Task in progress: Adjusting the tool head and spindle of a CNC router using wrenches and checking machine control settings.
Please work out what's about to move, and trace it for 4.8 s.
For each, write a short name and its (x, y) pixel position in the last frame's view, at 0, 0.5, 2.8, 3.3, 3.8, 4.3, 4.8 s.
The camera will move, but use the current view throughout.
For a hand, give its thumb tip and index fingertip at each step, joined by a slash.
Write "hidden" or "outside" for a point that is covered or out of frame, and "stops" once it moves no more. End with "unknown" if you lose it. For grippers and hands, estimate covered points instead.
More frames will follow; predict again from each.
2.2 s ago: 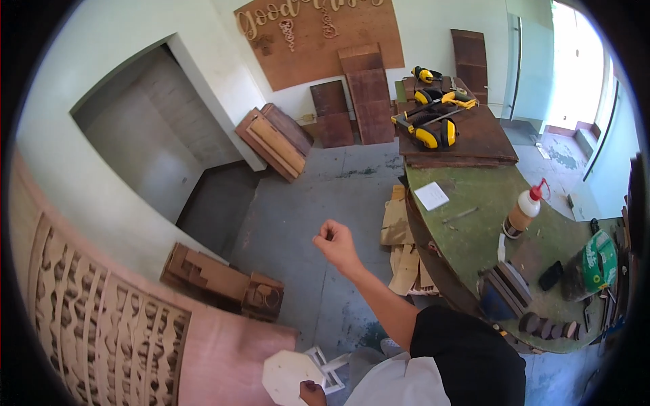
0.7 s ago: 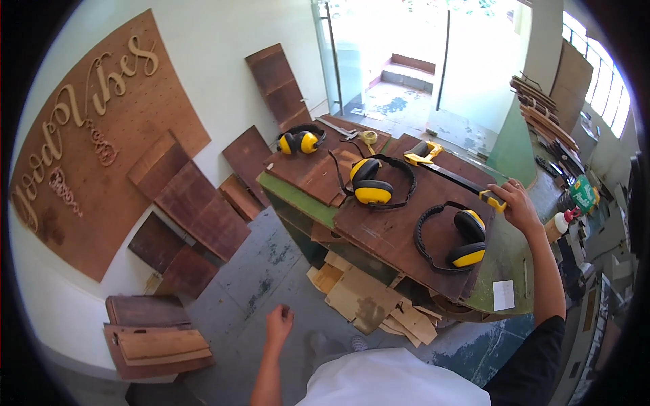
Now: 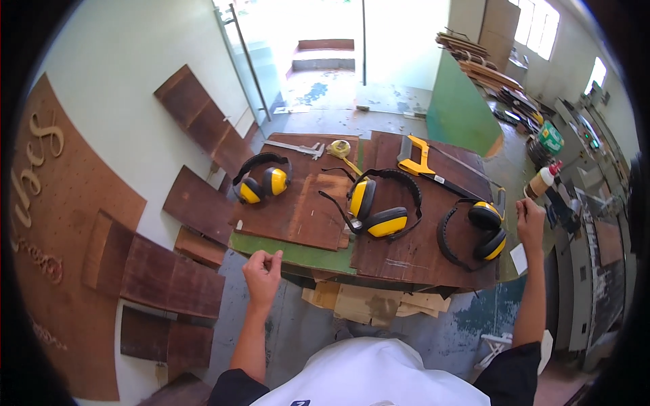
yellow and black earmuffs: (383, 206) (381, 205) (427, 196) stops
left hand: (277, 255)/(273, 258) (346, 218)/(346, 217) unknown
right hand: (518, 205)/(520, 208) (386, 240)/(394, 204) unknown

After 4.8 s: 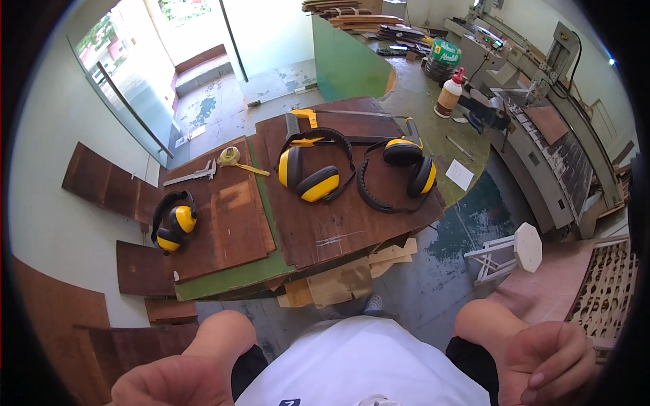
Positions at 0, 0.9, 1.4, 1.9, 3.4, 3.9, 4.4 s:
yellow and black earmuffs: (314, 166) (317, 167) (313, 147) (548, 244) (554, 126) (544, 101) (523, 69)

